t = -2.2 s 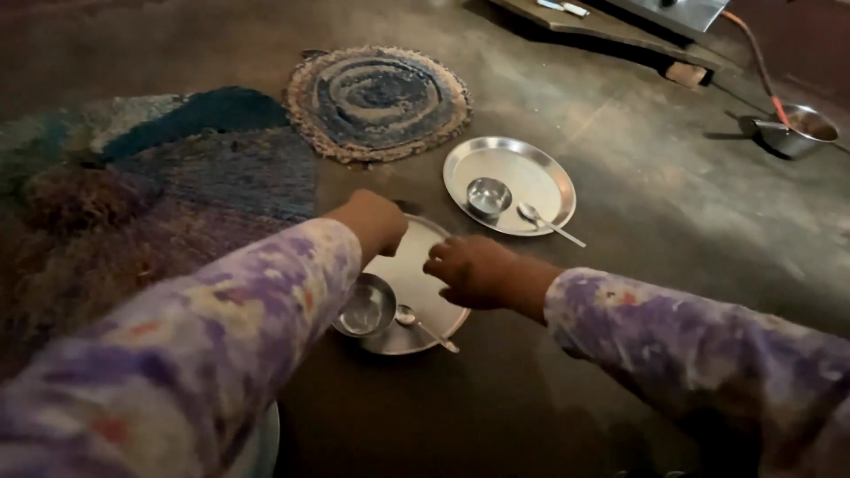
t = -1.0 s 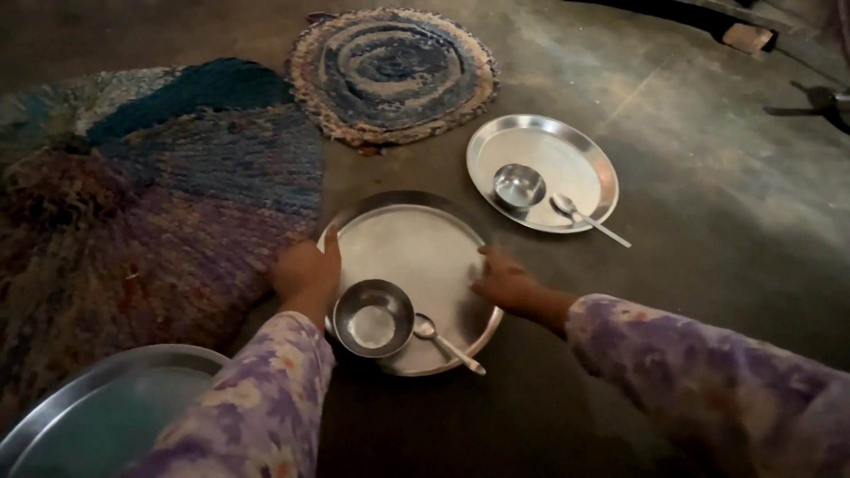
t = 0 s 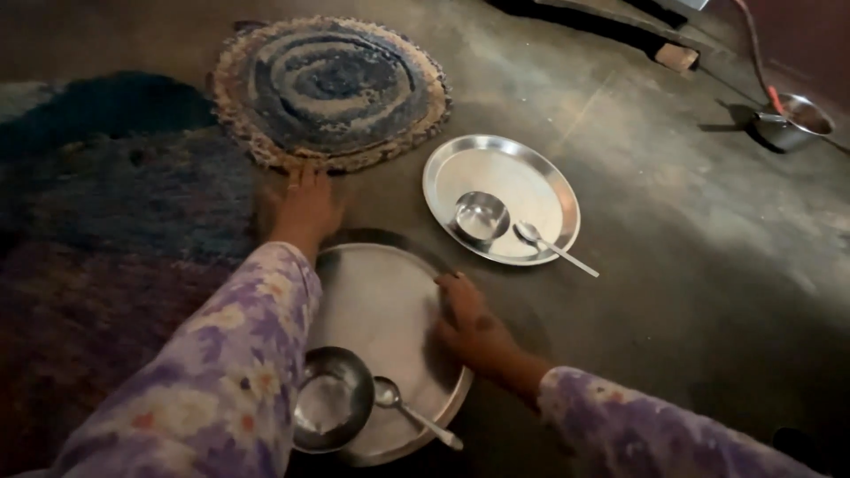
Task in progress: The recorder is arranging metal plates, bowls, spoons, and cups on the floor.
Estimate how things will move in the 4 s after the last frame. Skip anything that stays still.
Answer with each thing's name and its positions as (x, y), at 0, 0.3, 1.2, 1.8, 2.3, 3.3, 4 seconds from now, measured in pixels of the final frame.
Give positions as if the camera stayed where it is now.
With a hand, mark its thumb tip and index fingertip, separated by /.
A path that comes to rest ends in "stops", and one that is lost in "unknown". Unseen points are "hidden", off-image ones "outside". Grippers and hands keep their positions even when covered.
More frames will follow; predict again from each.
left hand: (348, 197)/(321, 168) (346, 200)/(322, 164) (344, 173)/(333, 151) (364, 171)/(352, 144) (375, 178)/(358, 154) (435, 193)/(426, 187) (440, 240)/(422, 230)
right hand: (439, 327)/(439, 286) (432, 315)/(433, 272) (428, 299)/(430, 262) (428, 300)/(430, 262) (425, 295)/(432, 258) (452, 291)/(450, 257) (524, 378)/(511, 342)

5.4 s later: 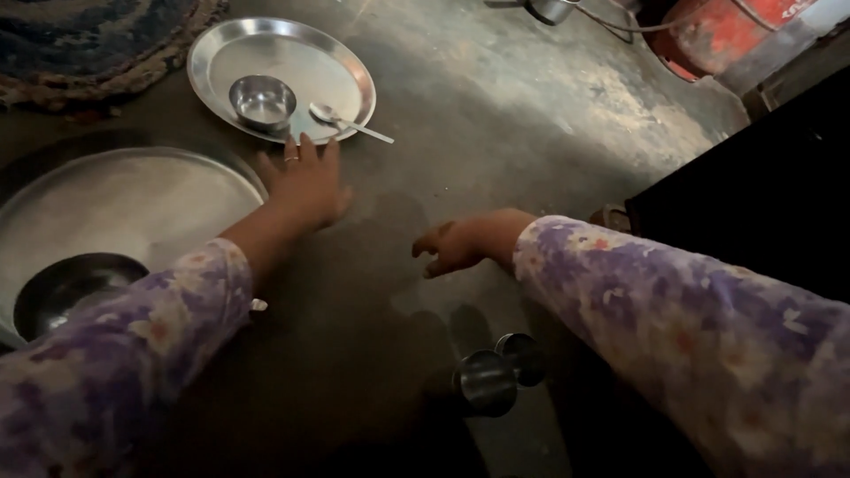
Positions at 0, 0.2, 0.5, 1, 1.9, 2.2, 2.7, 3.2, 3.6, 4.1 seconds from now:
steel tumbler: (485, 382) (485, 382) (485, 382) (485, 382) (485, 382) (485, 382) (485, 382) (496, 379) (466, 345) (433, 266)
steel tumbler: (521, 358) (521, 358) (521, 358) (521, 358) (521, 358) (521, 358) (521, 358) (536, 357) (525, 335) (493, 282)
left hand: (346, 191)/(326, 138) (338, 211)/(328, 156) (295, 214)/(307, 186) (302, 237)/(302, 191) (363, 256)/(361, 215) (388, 260)/(378, 213) (450, 404)/(476, 292) (496, 421)/(488, 334) (473, 382)/(473, 315) (453, 305)/(439, 253)
right hand: (428, 277)/(417, 253) (430, 276)/(418, 252) (413, 271)/(388, 237) (363, 247)/(328, 215) (457, 272)/(432, 227) (488, 307)/(468, 277) (497, 347)/(490, 316) (498, 348)/(496, 337) (510, 335)/(521, 328) (505, 288)/(500, 247)

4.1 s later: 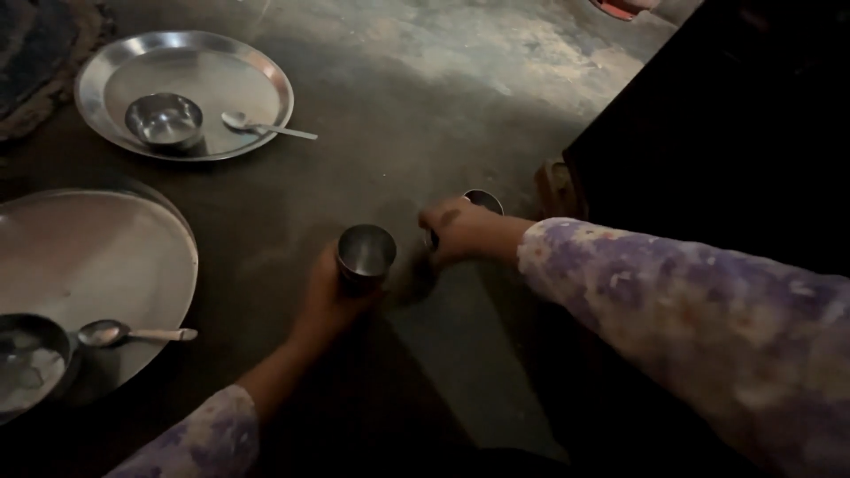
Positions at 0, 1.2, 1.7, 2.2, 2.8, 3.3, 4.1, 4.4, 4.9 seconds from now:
steel tumbler: (365, 255) (388, 246) (401, 221) (396, 188) (364, 173) (346, 132) (358, 176) (357, 176) (363, 181)
steel tumbler: (430, 259) hidden hidden (411, 248) stops
left hand: (382, 291)/(357, 242) (394, 285)/(366, 214) (416, 258)/(386, 216) (415, 218)/(384, 182) (356, 151)/(355, 156) (351, 154)/(339, 131) (338, 230)/(323, 216) (331, 227)/(321, 223) (323, 265)/(314, 221)
right hand: (433, 263)/(425, 223) (403, 267)/(394, 222) (407, 242)/(404, 208) (387, 193)/(396, 165) (322, 120)/(356, 133) (321, 128)/(349, 97) (354, 197)/(360, 158) (352, 196)/(358, 157) (334, 175)/(328, 150)

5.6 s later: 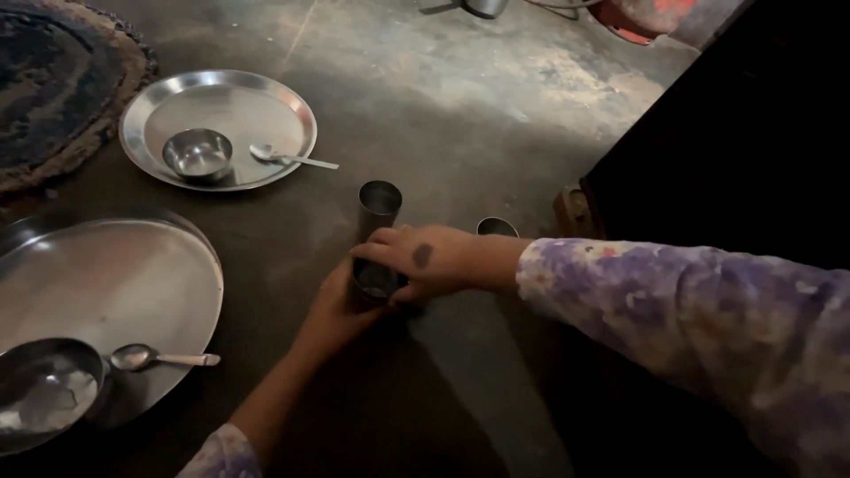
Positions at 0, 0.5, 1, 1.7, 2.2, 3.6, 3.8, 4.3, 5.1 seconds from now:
steel tumbler: (379, 278) (384, 262) (418, 191) (433, 187) (420, 200) stops
steel tumbler: (376, 299) (377, 294) (377, 276) (369, 272) (367, 270) (353, 279) (353, 278) (346, 231) (319, 226)
left hand: (391, 307)/(373, 256) (391, 303)/(377, 258) (386, 298)/(373, 251) (379, 294)/(365, 270) (376, 295)/(359, 279) (378, 302)/(335, 247) (381, 302)/(356, 259) (379, 257)/(344, 218) (341, 256)/(312, 217)
right hand: (393, 304)/(354, 252) (397, 292)/(367, 237) (419, 206)/(403, 150) (443, 203)/(436, 156) (423, 215)/(422, 167) (388, 285)/(380, 278) (384, 286)/(379, 284) (376, 239)/(371, 239) (395, 237)/(366, 182)

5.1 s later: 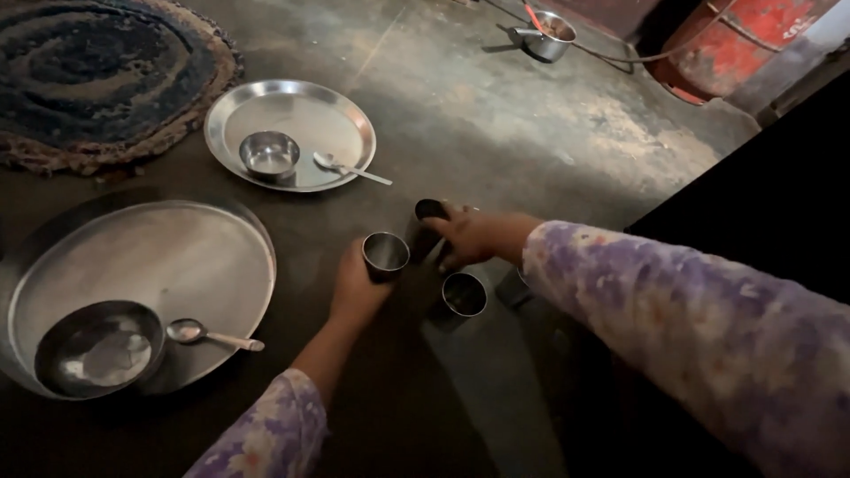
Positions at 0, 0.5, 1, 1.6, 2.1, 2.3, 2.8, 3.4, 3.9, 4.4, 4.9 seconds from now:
steel tumbler: (385, 256) (388, 273) (411, 267) stops
steel tumbler: (462, 297) (462, 297) (462, 297) (463, 295) (445, 286) (443, 287) (450, 294) (452, 292) (465, 295) stops
steel tumbler: (514, 288) (514, 288) (514, 288) (514, 288) (542, 288) (540, 287) (506, 291) stops
left hand: (390, 284)/(369, 245) (386, 299)/(365, 259) (380, 294)/(333, 240) (438, 343)/(469, 305) (437, 315)/(450, 300) (435, 317)/(451, 297) (434, 326)/(449, 308) (445, 330)/(450, 303) (411, 289)/(394, 250) (396, 298)/(371, 243) (399, 304)/(370, 234)
right hand: (444, 275)/(424, 220) (446, 259)/(431, 240) (455, 264)/(435, 211) (509, 283)/(494, 239) (533, 304)/(527, 261) (535, 305)/(521, 262) (496, 317)/(491, 271) (491, 294)/(505, 247) (500, 237)/(500, 220) (487, 254)/(478, 229) (476, 241)/(468, 213)

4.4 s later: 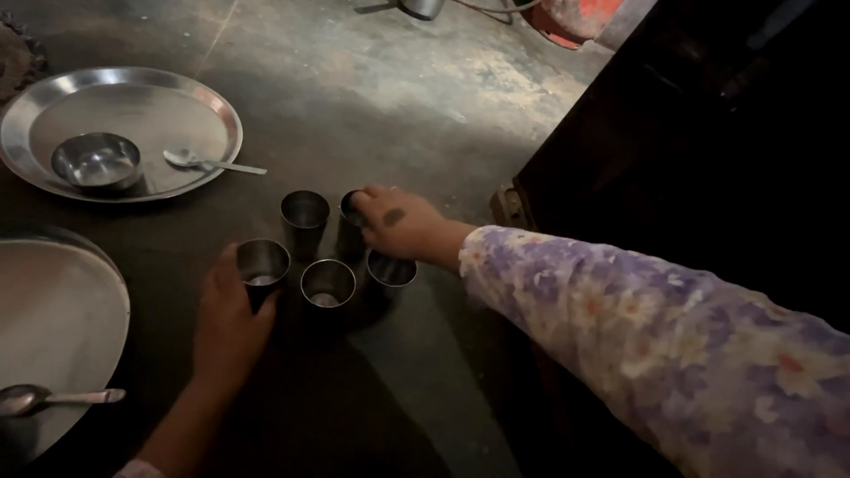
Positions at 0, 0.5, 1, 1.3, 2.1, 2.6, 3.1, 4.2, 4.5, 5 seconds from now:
steel tumbler: (262, 271) (262, 271) (253, 272) (221, 247) (221, 233) (216, 223) (187, 178) (224, 57) (258, 39) (278, 60)
left hand: (277, 298)/(230, 243) (282, 303)/(226, 233) (274, 299)/(247, 252) (261, 270)/(210, 233) (262, 245)/(203, 222) (247, 243)/(201, 213) (223, 198)/(155, 170) (229, 97)/(200, 64) (255, 84)/(254, 60) (270, 110)/(276, 77)
right hand: (368, 230)/(355, 204) (351, 219)/(337, 190) (290, 298)/(250, 244) (279, 294)/(249, 205) (254, 263)/(233, 197) (245, 250)/(232, 192) (206, 207)/(198, 149) (222, 95)/(244, 49) (250, 75)/(279, 46) (268, 89)/(299, 68)

